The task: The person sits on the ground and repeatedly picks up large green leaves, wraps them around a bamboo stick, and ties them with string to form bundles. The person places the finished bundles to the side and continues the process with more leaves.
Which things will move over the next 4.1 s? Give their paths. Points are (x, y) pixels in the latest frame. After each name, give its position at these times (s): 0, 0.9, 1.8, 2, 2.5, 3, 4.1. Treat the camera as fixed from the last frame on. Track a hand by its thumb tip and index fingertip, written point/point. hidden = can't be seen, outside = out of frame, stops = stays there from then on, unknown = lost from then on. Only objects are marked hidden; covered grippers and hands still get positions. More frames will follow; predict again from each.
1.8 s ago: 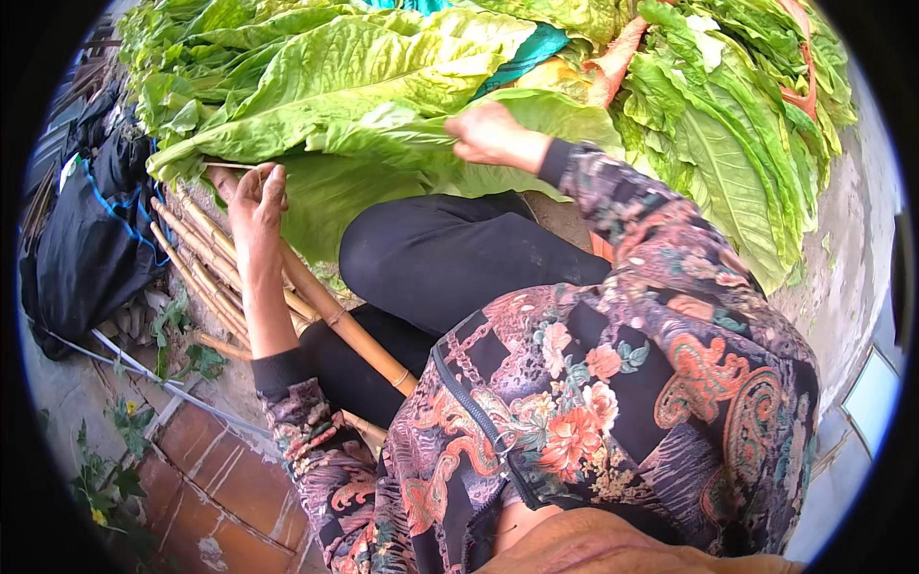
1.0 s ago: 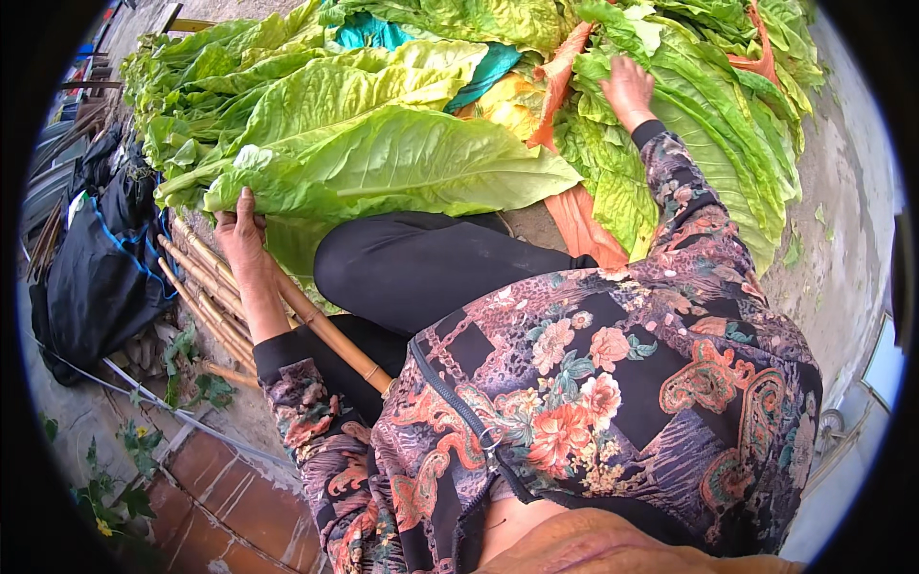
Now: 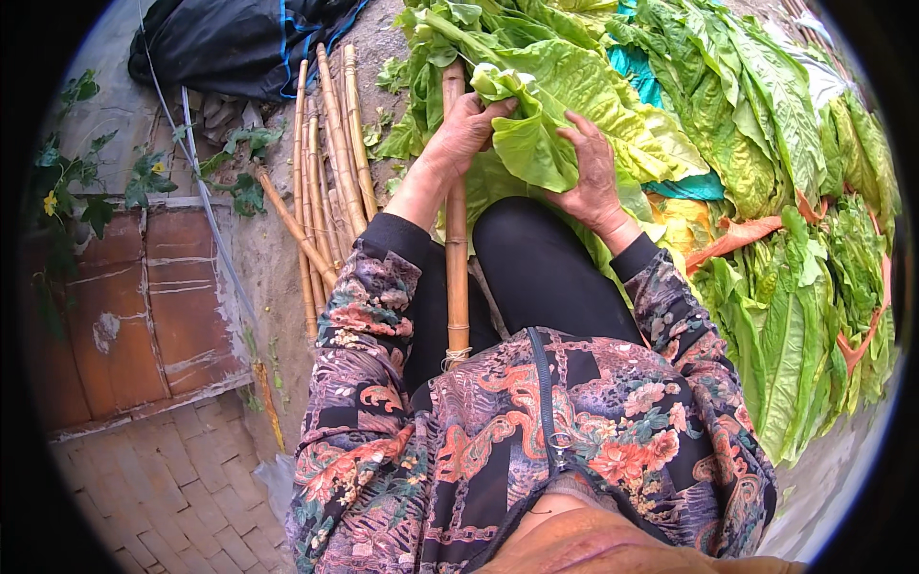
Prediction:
thin white string: hidden hidden (475, 90) (456, 81) (453, 81) (465, 78) (452, 47)
large pale green leaf: (553, 100) (579, 114) (551, 192) (551, 192) (551, 192) (551, 192) hidden
long green leaf: (534, 143) (504, 126) hidden hidden hidden hidden hidden
bunch of broad green leaves: hidden hidden (693, 332) (694, 335) (781, 366) (694, 258) (609, 49)
left hand: (514, 94)/(517, 95) (418, 69)/(413, 75) (500, 113)/(507, 117) (476, 105)/(483, 107) (472, 102)/(479, 105) (512, 98)/(506, 105) (441, 45)/(447, 47)
right hand: (552, 168)/(558, 127) (494, 136)/(480, 127) (705, 283)/(719, 285) (676, 296)/(689, 290) (775, 299)/(788, 299) (670, 251)/(682, 222) (509, 80)/(490, 64)

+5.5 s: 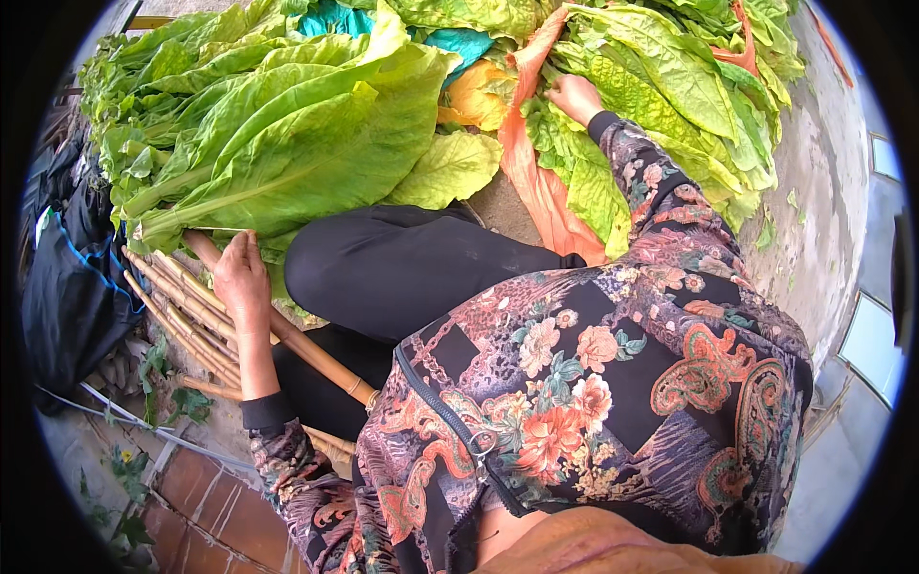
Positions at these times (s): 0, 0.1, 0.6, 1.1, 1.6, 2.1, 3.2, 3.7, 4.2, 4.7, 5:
thin white string: (215, 230) (220, 219) (209, 237) (210, 243) (211, 235) (223, 220) (219, 196) (218, 244) (222, 227) (226, 212) (206, 231)
bunch of yellow-green leaves: (589, 172) (589, 172) (642, 186) (636, 154) (627, 170) (637, 136) (372, 148) (377, 181) (286, 201) (344, 148) (332, 200)
left hand: (253, 229)/(250, 226) (255, 224)/(252, 223) (240, 243)/(240, 240) (239, 253)/(238, 247) (241, 243)/(240, 235) (248, 225)/(248, 219) (265, 184)/(261, 171) (240, 268)/(250, 259) (235, 244)/(238, 239) (253, 224)/(245, 205) (237, 242)/(225, 223)
right hand: (547, 92)/(553, 87) (577, 106)/(588, 97) (570, 149)/(570, 150) (578, 111)/(578, 99) (574, 137)/(581, 122) (610, 106)/(618, 97) (322, 97)/(321, 90) (352, 174)/(338, 169) (269, 220)/(265, 222) (244, 216)/(238, 210) (520, 41)/(520, 36)

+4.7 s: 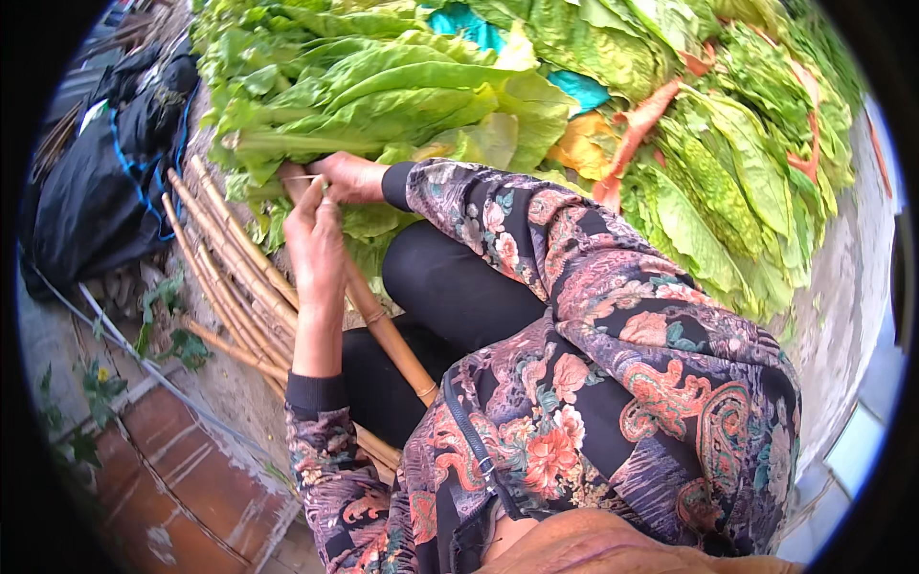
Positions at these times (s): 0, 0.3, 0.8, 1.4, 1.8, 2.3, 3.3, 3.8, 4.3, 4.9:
thin white string: (302, 177) (273, 188) (247, 198) (244, 201) (248, 200) (247, 200) hidden hidden hidden hidden
bunch of yellow-green leaves: (431, 155) (409, 201) (409, 201) (409, 201) (409, 201) (409, 201) (409, 201) (409, 201) (409, 201) hidden
bunch of long-stemmed green leaves: hidden (729, 172) (730, 190) (751, 216) (751, 220) (755, 228) (785, 238) (804, 254) (634, 188) (402, 255)
left hand: (326, 197)/(322, 178) (302, 210)/(294, 188) (267, 217)/(258, 198) (268, 221)/(259, 205) (268, 218)/(258, 202) (269, 218)/(260, 203) (273, 218)/(261, 202) (282, 197)/(270, 183) (289, 196)/(297, 187) (296, 179)/(291, 159)
right hand: (314, 188)/(309, 180) (611, 101)/(610, 97) (673, 122)/(681, 112) (706, 180)/(710, 168) (713, 197)/(716, 183) (717, 198)/(716, 188) (734, 172)/(749, 166) (770, 172)/(776, 170) (430, 132)/(441, 122) (330, 181)/(346, 165)

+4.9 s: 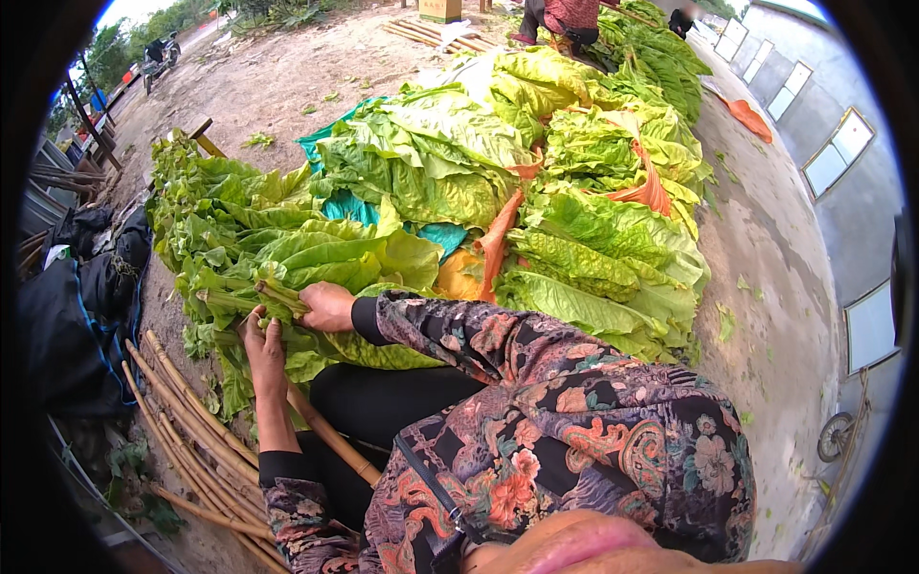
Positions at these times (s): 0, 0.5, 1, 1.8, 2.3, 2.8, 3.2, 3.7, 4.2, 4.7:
thin white string: hidden hidden hidden hidden hidden (237, 355) (255, 336) stops
bunch of long-stemmed green leaves: (381, 337) (363, 329) (359, 347) (264, 278) (283, 261) (322, 293) stops
bunch of mottled green leaves: hidden hidden hidden hidden hidden hidden (548, 313) (563, 305) (542, 309) (528, 313)
left hand: (273, 318)/(265, 304) (246, 316)/(264, 319) (270, 314)/(274, 313) (220, 344)/(225, 346) (239, 318)/(244, 320) (236, 376)/(243, 373) (280, 346)/(275, 344) (271, 352)/(267, 352) (272, 348)/(265, 349) (277, 345)/(271, 343)
right hand: (300, 319)/(309, 308) (299, 345)/(293, 326) (310, 346)/(298, 330) (263, 305)/(248, 300) (262, 299)/(262, 288) (436, 282)/(432, 269) (549, 274)/(555, 256) (517, 307)/(519, 300) (531, 290)/(528, 278) (537, 286)/(532, 275)

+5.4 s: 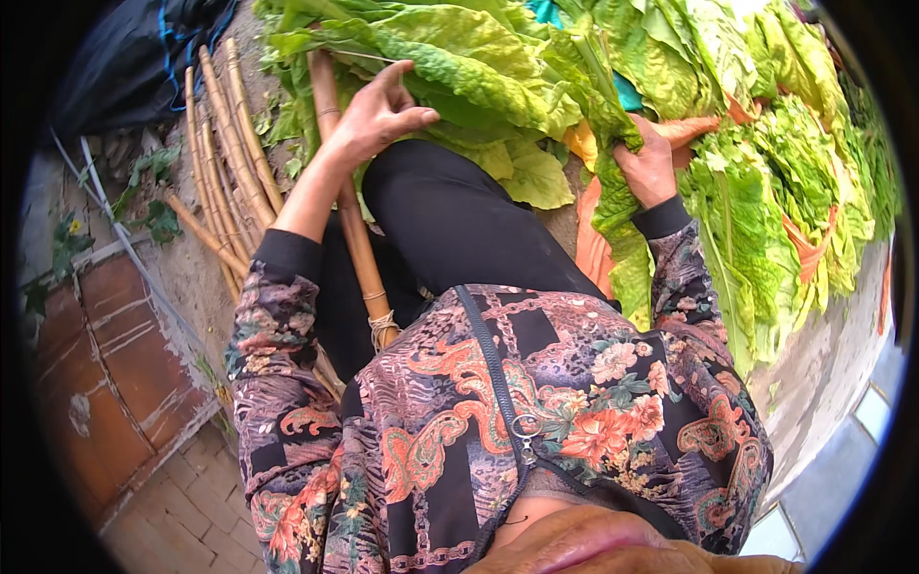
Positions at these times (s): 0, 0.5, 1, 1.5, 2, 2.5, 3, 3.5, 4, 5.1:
thin white string: (366, 59) (368, 89) (370, 117) (366, 87) (363, 56) (313, 54) (307, 63) hidden hidden (329, 88)
bunch of mottled green leaves: (617, 179) (457, 162) (459, 124) (451, 119) (528, 130) (528, 130) (528, 130) hidden hidden hidden
bunch of yellow-spotted leaves: hidden hidden hidden hidden (683, 242) (687, 274) (650, 246) (477, 42) (496, 64) (445, 62)
bunch of green leaves: hidden hidden hidden hidden hidden hidden hidden hidden (698, 236) (646, 281)
left hand: (433, 115)/(413, 68) (421, 75)/(416, 58) (368, 154)/(370, 152) (364, 57)/(361, 54) (379, 79)/(381, 65) (329, 77)/(325, 65) (331, 85)/(325, 72) (409, 64)/(412, 58) (311, 147)/(313, 151) (348, 112)/(356, 113)
right hand: (615, 143)/(616, 114) (440, 129)/(434, 101) (407, 84)/(402, 85) (398, 59)/(394, 52) (510, 164)/(511, 158) (682, 214)/(688, 214) (650, 225)/(658, 222) (383, 46)/(379, 43) (391, 91)/(403, 39) (672, 210)/(684, 206)

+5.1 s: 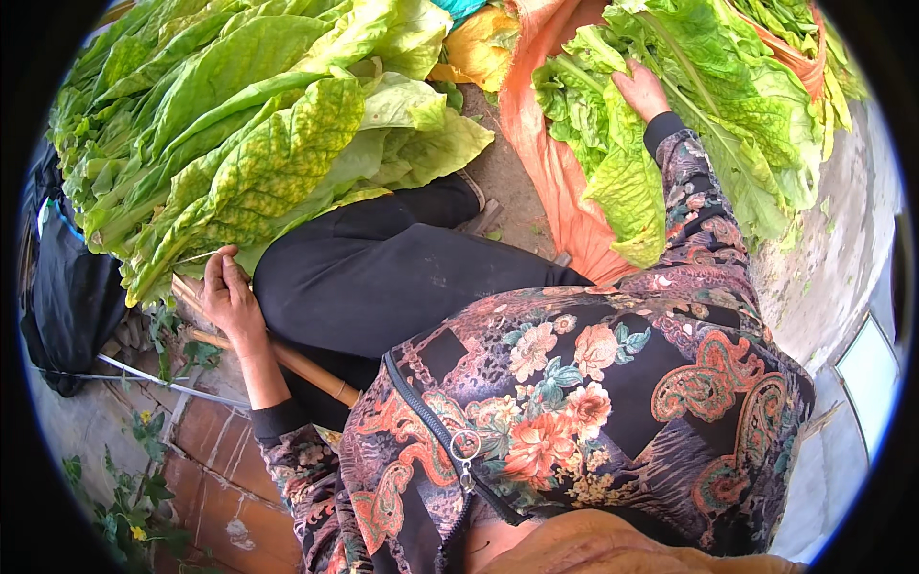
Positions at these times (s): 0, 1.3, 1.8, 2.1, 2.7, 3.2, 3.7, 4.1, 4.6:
thin white string: (198, 257) (216, 242) (206, 259) (268, 241) (205, 215) (208, 243) (199, 249) (199, 256) (173, 252)
bunch of green leaves: (625, 165) (317, 230) (341, 194) (344, 170) (376, 126) (368, 178) stops
bunch of crinkled green leaves: hidden hidden hidden hidden (646, 132) (622, 116) (681, 112) (630, 98) (120, 412)
left hand: (225, 258)/(233, 248) (234, 197)/(224, 168) (244, 275)/(240, 268) (292, 277)/(296, 270) (219, 213)/(229, 204) (239, 234)/(241, 225) (226, 239)/(228, 229) (233, 243)/(233, 231) (174, 261)/(181, 252)
right hand: (612, 72)/(626, 57) (269, 54)/(254, 42) (315, 161)/(301, 161) (271, 187)/(268, 187) (241, 198)/(241, 189) (599, 75)/(609, 62) (625, 65)/(640, 65) (615, 78)/(625, 60) (215, 205)/(207, 212)

